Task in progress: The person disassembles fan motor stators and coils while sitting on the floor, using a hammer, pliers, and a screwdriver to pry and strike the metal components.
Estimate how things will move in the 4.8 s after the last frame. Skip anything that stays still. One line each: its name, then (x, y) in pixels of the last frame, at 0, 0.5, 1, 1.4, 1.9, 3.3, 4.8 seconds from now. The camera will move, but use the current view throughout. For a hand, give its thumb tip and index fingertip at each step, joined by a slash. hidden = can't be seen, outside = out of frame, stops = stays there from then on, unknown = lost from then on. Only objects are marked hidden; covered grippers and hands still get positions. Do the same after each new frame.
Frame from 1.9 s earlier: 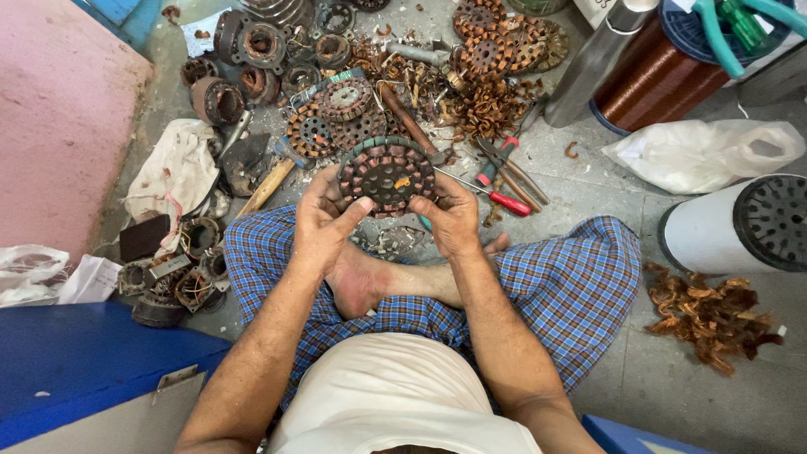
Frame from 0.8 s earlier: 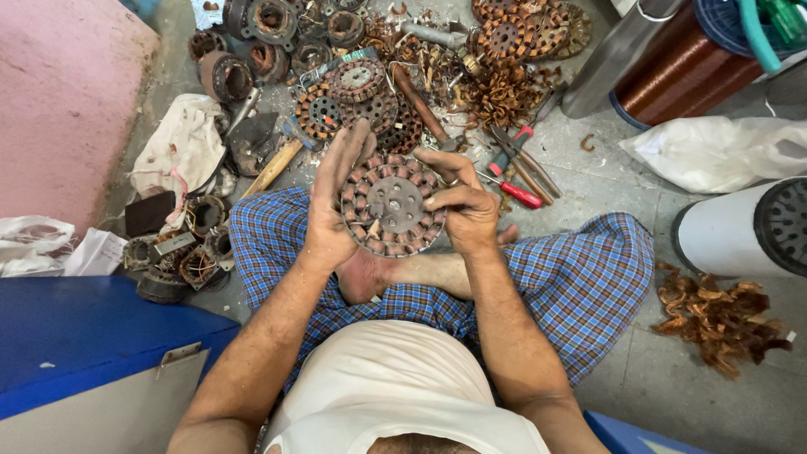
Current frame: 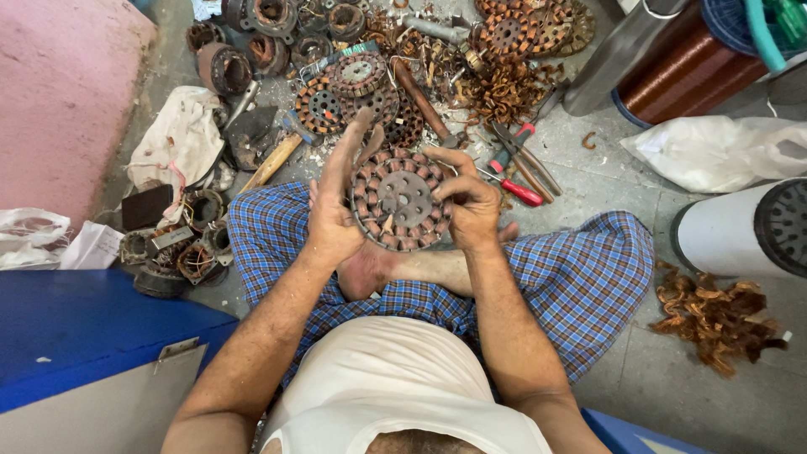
dark stator with green rim: (401, 201) (394, 182) (387, 179) (356, 137) (352, 147) (369, 160) (372, 156)
small teal-handled pliers: hidden hidden (452, 180) (425, 177) (442, 185) stops
large rusty pliers: (525, 158) (525, 158) (525, 158) (525, 158) (511, 145) (397, 178) (396, 178)
left hand: (406, 208)/(357, 129) (403, 206)/(387, 163) (387, 180)/(373, 157) (369, 149)/(360, 137) (367, 160)/(352, 144) (375, 171)/(369, 155) (375, 174)/(367, 150)
right hand: (426, 204)/(436, 198) (416, 193)/(423, 162) (408, 194)/(417, 166) (442, 211)/(454, 182) (518, 173)/(539, 161) (410, 203)/(419, 203) (400, 209)/(426, 199)

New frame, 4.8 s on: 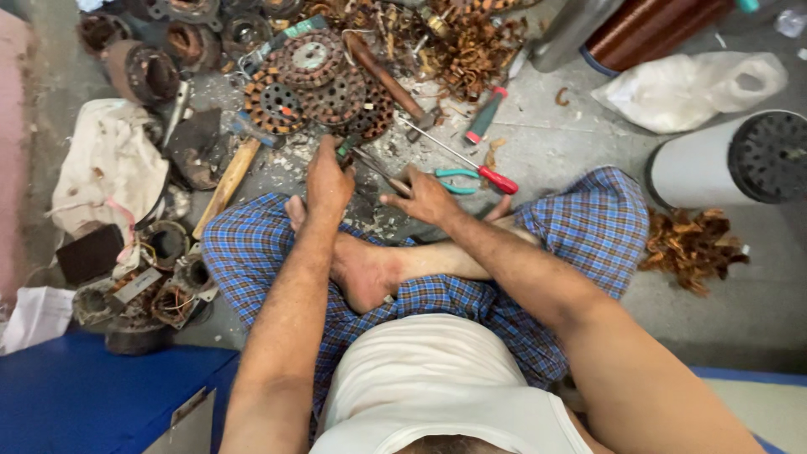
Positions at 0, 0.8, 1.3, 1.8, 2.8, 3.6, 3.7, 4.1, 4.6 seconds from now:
dark stator with green rim: (344, 149) (342, 139) (352, 136) (258, 134) (268, 128) (271, 126) (271, 130) (262, 123) (263, 125)
large rusty pliers: (382, 174) (494, 160) (505, 151) stops
stator with pale centre: (310, 57) (310, 57) (310, 57) (320, 56) (394, 30) stops
grey-brown perforated stator: (334, 96) (334, 96) (334, 96) (329, 101) (415, 11) stops
dark reddish-coil stator: (368, 112) (368, 112) (368, 112) (375, 113) (388, 114) (382, 143) (383, 148) (349, 159) (335, 174)
left hand: (351, 168)/(338, 143) (350, 148)/(338, 137) (340, 133)/(326, 125) (227, 134)/(243, 118) (240, 126)/(257, 113) (244, 124)/(260, 113) (243, 125)/(260, 110) (236, 122)/(251, 117) (234, 125)/(253, 113)
right hand: (384, 202)/(406, 183) (492, 169)/(492, 160) (435, 182)/(449, 129) (336, 143)/(323, 59) (369, 125)/(381, 61) (371, 151)/(409, 77) (376, 157)/(415, 88) (360, 157)/(369, 89) (355, 127)/(328, 94)

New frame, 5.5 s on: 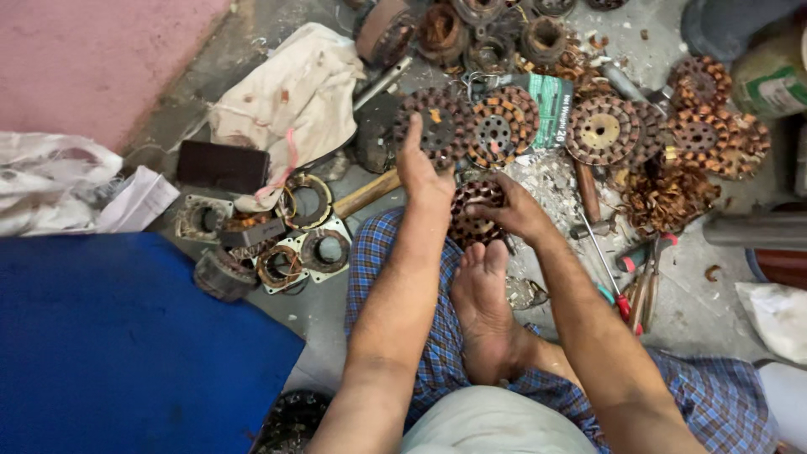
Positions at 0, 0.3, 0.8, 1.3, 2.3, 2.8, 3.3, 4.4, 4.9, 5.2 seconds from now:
dark stator with green rim: (434, 126) (434, 122) (446, 131) (435, 134) (435, 142) (439, 140) (437, 146) (452, 150) (451, 145) (469, 154)
green and black plastic packet: (545, 110) (545, 110) (545, 110) (545, 110) (545, 110) (545, 110) (503, 125) (538, 202) (537, 193) (524, 195)
dark reddish-coil stator: (477, 212) (470, 212) (506, 223) (638, 111) (619, 136) stops
stator with orange copper coils: (501, 127) (501, 127) (501, 127) (501, 127) (493, 201) (648, 113) (641, 110) stops
left hand: (414, 116)/(424, 116) (416, 110)/(414, 113) (430, 120)/(438, 119) (421, 129)/(426, 126) (425, 134)/(430, 128) (430, 132)/(432, 126) (433, 137)/(430, 133) (455, 142)/(434, 123) (455, 141)/(415, 127) (471, 150)/(447, 124)
right hand: (469, 214)/(479, 184) (465, 230)/(467, 192) (510, 225)/(523, 184) (577, 160)/(605, 136) (495, 213)/(526, 173) (652, 135)/(684, 139) (523, 132)/(537, 88) (541, 238)/(548, 206) (533, 224)/(540, 205) (518, 206)/(533, 199)

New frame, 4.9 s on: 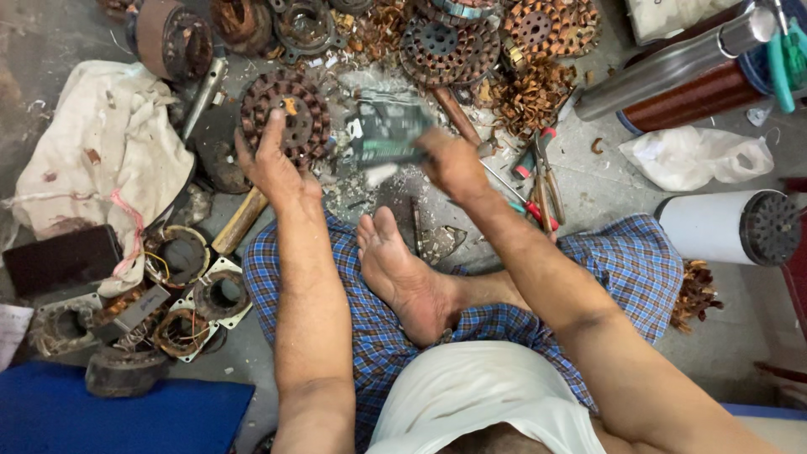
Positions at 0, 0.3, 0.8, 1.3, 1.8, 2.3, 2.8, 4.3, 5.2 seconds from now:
dark stator with green rim: (285, 117) (301, 121) (361, 130) (403, 140) (405, 144) (412, 139) (409, 139) (395, 141) (397, 135)
small teal-handled pliers: (486, 206) (486, 206) (486, 206) (486, 206) (486, 206) (464, 195) (463, 215) stops
chisel with red and grey-green handle: (535, 153) (535, 153) (535, 153) (535, 153) (535, 153) (535, 153) (544, 139) (528, 119) (485, 64)
green and black plastic packet: (390, 131) (388, 134) (394, 163) (422, 173) stops
left hand: (278, 113)/(241, 112) (295, 118)/(264, 97) (363, 128)/(337, 105) (409, 150)/(407, 127) (407, 150)/(406, 120) (412, 137)/(408, 114) (412, 139)/(406, 119) (400, 133)/(381, 117) (404, 132)/(386, 110)
right hand: (414, 160)/(411, 138) (395, 146)/(411, 132) (394, 152)/(394, 148) (399, 168)/(390, 169) (488, 193)/(489, 184) (451, 216)/(455, 205) (517, 165)/(514, 156) (480, 133)/(498, 106) (434, 98)/(439, 69)

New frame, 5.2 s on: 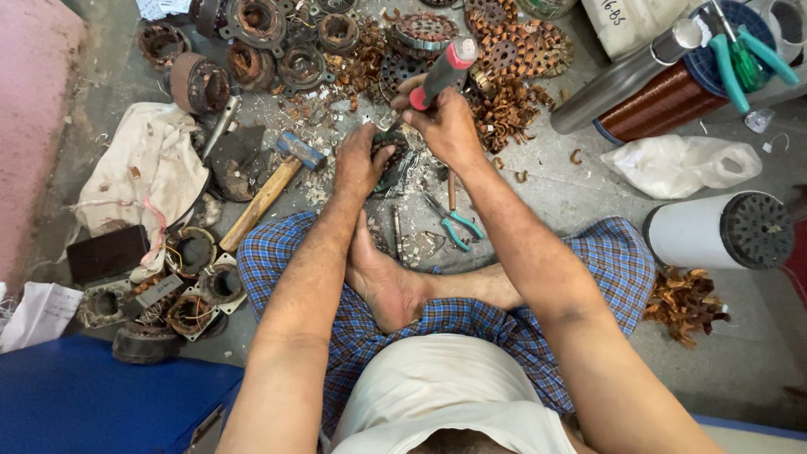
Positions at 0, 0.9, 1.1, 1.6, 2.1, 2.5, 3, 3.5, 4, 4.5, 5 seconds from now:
large rusty pliers: (502, 165) (502, 165) (502, 165) (502, 165) (486, 166) (500, 155) (550, 190) stops
chisel with red and grey-green handle: (435, 83) (429, 66) (425, 69) (395, 79) (385, 79) (385, 72) (380, 73) (375, 76) (378, 79) (379, 85) (379, 91)
small hammer with dark brown handle: (441, 132) (441, 132) (441, 132) (441, 132) (441, 132) (441, 132) (441, 132) (434, 154) (486, 147) (536, 60) (747, 79)
left hand: (395, 151)/(378, 133) (394, 149)/(377, 132) (394, 150)/(377, 132) (391, 135)/(378, 133) (396, 130)/(381, 123) (394, 130)/(379, 122) (393, 132)/(374, 124) (389, 133)/(374, 123) (389, 135)/(373, 129) stops
right hand: (403, 117)/(404, 92) (389, 100)/(418, 71) (385, 102)/(416, 72) (374, 116)/(406, 80) (447, 197)/(465, 169) (478, 177)/(479, 159) (475, 183)/(445, 163) (450, 208)/(442, 194) (465, 170)/(480, 150) (529, 109)/(566, 60) (548, 98)/(564, 10)

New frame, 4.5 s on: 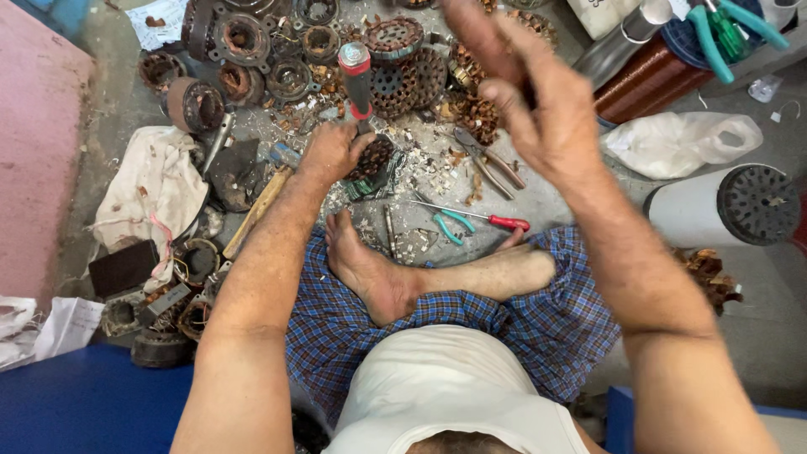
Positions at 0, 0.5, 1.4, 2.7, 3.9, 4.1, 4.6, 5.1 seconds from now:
dark stator with green rim: (372, 156) (374, 158) (370, 164) (362, 175) (369, 161) (370, 160) (370, 162) (361, 166)
chisel with red and grey-green handle: (358, 88) (360, 94) (357, 100) (353, 130) (420, 137) (398, 117) (387, 105) (364, 99)
small hammer with dark brown handle: (485, 44) (670, 34) (403, 68) (414, 206) stops
left hand: (374, 141)/(359, 139) (376, 142)/(358, 139) (372, 144)/(350, 142) (348, 168)/(353, 152) (359, 169)/(358, 142) (359, 170)/(361, 142) (360, 172)/(361, 143) (370, 144)/(357, 137)
right hand: (492, 94)/(519, 40) (491, 79)/outside (467, 113)/(449, 95) (339, 148)/(351, 106) (407, 145)/(420, 119) (386, 128)/(401, 93) (372, 119)/(395, 84) (349, 115)/(368, 81)

